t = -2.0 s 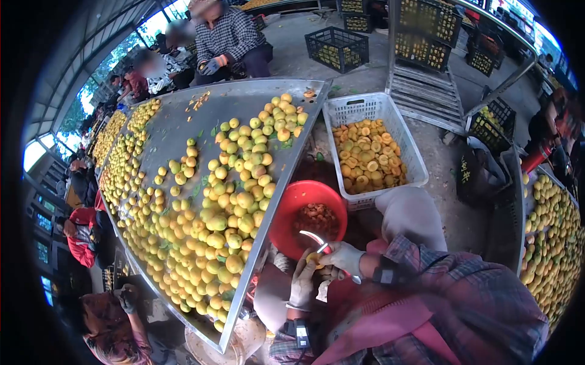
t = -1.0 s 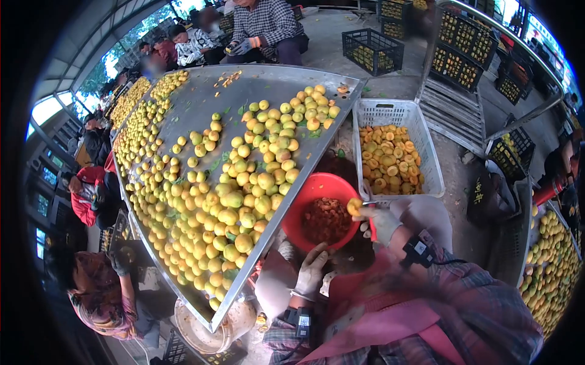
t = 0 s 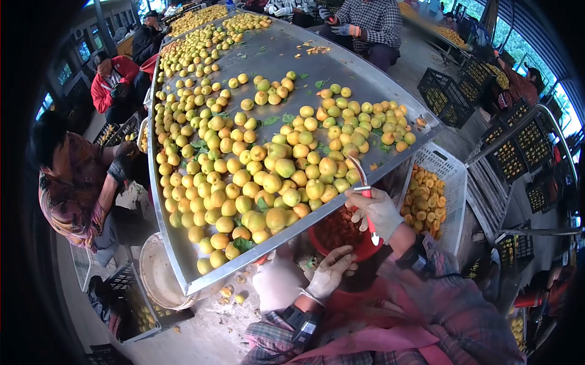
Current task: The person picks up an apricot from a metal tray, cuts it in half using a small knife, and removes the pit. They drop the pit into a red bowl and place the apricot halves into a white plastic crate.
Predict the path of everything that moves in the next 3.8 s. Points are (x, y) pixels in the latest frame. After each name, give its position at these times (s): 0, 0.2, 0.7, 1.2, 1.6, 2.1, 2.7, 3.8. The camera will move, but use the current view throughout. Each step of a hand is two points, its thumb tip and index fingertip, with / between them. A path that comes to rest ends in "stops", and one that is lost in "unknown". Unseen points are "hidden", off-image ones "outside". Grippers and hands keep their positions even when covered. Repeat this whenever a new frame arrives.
red-handled curved knife: (366, 190) (337, 179) (303, 191) (296, 202) (271, 223) (322, 174) (327, 226) (447, 230)
left hand: (347, 257)/(349, 247) (347, 255)/(350, 246) (344, 255)/(347, 247) (336, 255)/(341, 248) (339, 272)/(340, 259) (331, 256)/(335, 247) (335, 256)/(333, 245) (327, 211)/(311, 180)
right hand: (352, 191)/(350, 194) (323, 188)/(322, 185) (291, 204)/(294, 203) (285, 211)/(287, 206) (266, 234)/(267, 229) (309, 185)/(311, 177) (316, 237)/(311, 229) (454, 221)/(445, 220)

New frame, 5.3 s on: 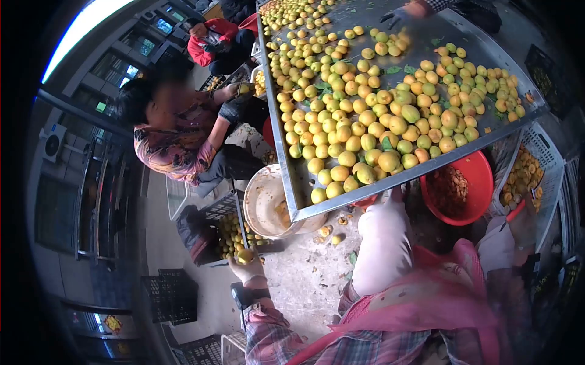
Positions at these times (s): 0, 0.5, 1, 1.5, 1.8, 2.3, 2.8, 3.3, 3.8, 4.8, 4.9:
red-handled curved knife: (521, 204) (535, 197) (555, 207) (553, 207) (556, 213) (560, 218) (562, 217) (563, 218) (559, 216) (529, 191) (531, 190)
green apricot: hidden hidden hidden (427, 122) (440, 127) (475, 131) (487, 124) (486, 125) (462, 105) (229, 249) (224, 235)
left hand: (237, 255)/(240, 251) (341, 164)/(334, 148) (422, 127)/(419, 103) (429, 128)/(424, 113) (450, 132)/(440, 124) (481, 143)/(475, 126) (495, 131)/(486, 120) (493, 133)/(486, 127) (458, 87)/(466, 93) (220, 246)/(218, 245) (213, 235)/(208, 237)
right hand: (494, 167)/(485, 164) (533, 198)/(528, 193) (554, 209)/(550, 202) (552, 209)/(548, 201) (554, 214)/(551, 206) (559, 219)/(554, 212) (561, 219)/(556, 212) (563, 219)/(557, 212) (558, 216)/(553, 209) (528, 192)/(521, 187) (529, 190)/(523, 186)

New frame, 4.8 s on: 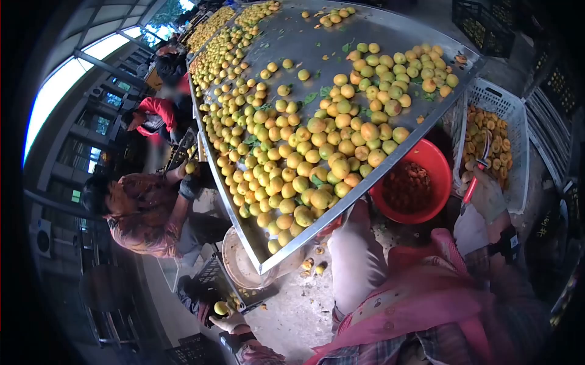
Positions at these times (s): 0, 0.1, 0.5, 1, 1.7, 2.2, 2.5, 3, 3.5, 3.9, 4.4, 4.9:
red-handled curved knife: (481, 167) (482, 167) (489, 168) (510, 168) (516, 165) (516, 167) (516, 165) (516, 167) (517, 167) (519, 171) (506, 171) (470, 172)
green apricot: (221, 308) (214, 298) hidden hidden hidden hidden hidden hidden hidden hidden hidden hidden
handful of apricots: hidden hidden hidden hidden hidden hidden hidden hidden hidden (384, 124) (309, 237) (230, 317)
left hand: (212, 308)/(212, 307) (204, 301)/(202, 303) (272, 217)/(269, 207) (371, 146)/(362, 135) (383, 137)/(375, 121) (386, 142)/(384, 119) (385, 143)/(381, 124) (396, 140)/(398, 125) (392, 144)/(397, 128) (390, 133)/(387, 119) (291, 241)/(298, 215) (224, 317)/(224, 312)
right hand: (479, 170)/(470, 168) (480, 167)/(471, 166) (486, 169)/(479, 168) (506, 169)/(499, 166) (513, 166)/(506, 165) (514, 168)/(506, 165) (513, 167)/(505, 164) (513, 167)/(506, 165) (515, 168)/(507, 166) (517, 173)/(509, 169) (502, 172)/(496, 168) (469, 170)/(461, 169)

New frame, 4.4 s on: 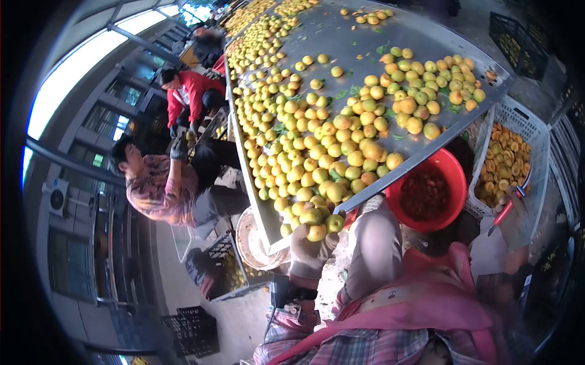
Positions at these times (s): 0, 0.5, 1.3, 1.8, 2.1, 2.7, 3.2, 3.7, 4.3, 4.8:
red-handled curved knife: (517, 194) (483, 189) (505, 195) (532, 204) (539, 203) (543, 193) (543, 197) (545, 194) (532, 196) (493, 188)
handful of apricots: (317, 224) (231, 292) hidden hidden hidden hidden hidden hidden hidden hidden
handful of apricots: hidden hidden hidden hidden hidden hidden (438, 109) (430, 117) (341, 155) (277, 287)
left hand: (300, 225)/(311, 203) (226, 291)/(227, 287) (359, 155)/(354, 137) (388, 100)/(386, 95) (398, 86)/(401, 80) (439, 105)/(433, 92) (440, 113)/(438, 104) (434, 125)/(430, 118) (316, 150)/(336, 138) (264, 288)/(273, 280)
right hand: (514, 195)/(508, 190) (481, 187)/(474, 185) (502, 199)/(495, 195) (528, 204)/(524, 199) (533, 202)/(528, 199) (540, 194)/(535, 191) (539, 197)/(535, 194) (543, 196)/(538, 190) (531, 196)/(526, 189) (492, 183)/(485, 179)

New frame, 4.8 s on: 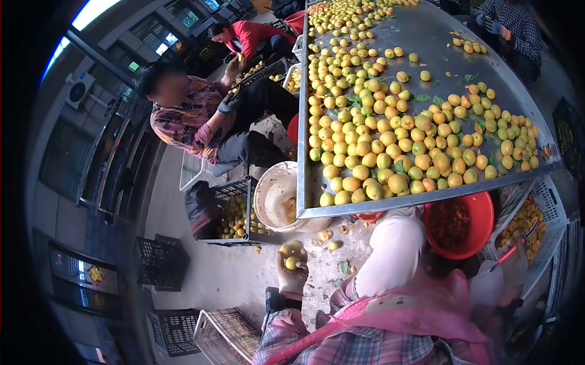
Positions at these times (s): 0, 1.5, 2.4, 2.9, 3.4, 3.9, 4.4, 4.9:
red-handled curved knife: (519, 243) (536, 257) (535, 253) (535, 253) (535, 251) (534, 252) (536, 253) (538, 254)
left hand: (277, 251)/(290, 246) (437, 165)/(443, 151) (432, 132)/(430, 128) (450, 134)/(443, 125) (452, 133)/(449, 124) (445, 139)/(444, 127) (437, 133)/(433, 122) (459, 153)/(463, 137)
right hand: (521, 238)/(517, 232) (534, 255)/(530, 251) (533, 253)/(532, 246) (532, 253)/(530, 247) (533, 251)/(532, 244) (531, 251)/(529, 245) (534, 252)/(532, 247) (537, 254)/(534, 248)

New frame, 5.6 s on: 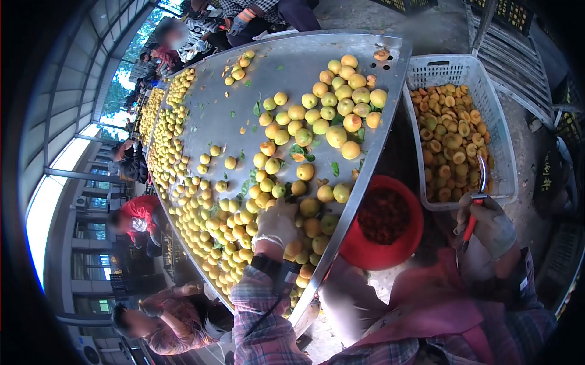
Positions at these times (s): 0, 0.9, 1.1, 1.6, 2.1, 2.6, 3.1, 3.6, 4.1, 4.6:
yellow-green apricot: hidden (287, 192) (294, 191) (283, 189) (302, 212) (291, 222) (299, 226) (308, 229) (318, 237) (317, 226)
left hand: (295, 224)/(296, 210) (292, 200)/(281, 182) (299, 200)/(294, 185) (288, 197)/(288, 190) (305, 217)/(303, 206) (285, 228)/(288, 215) (300, 234)/(298, 220) (307, 241)/(306, 220) (316, 247)/(318, 226) (316, 235)/(311, 217)

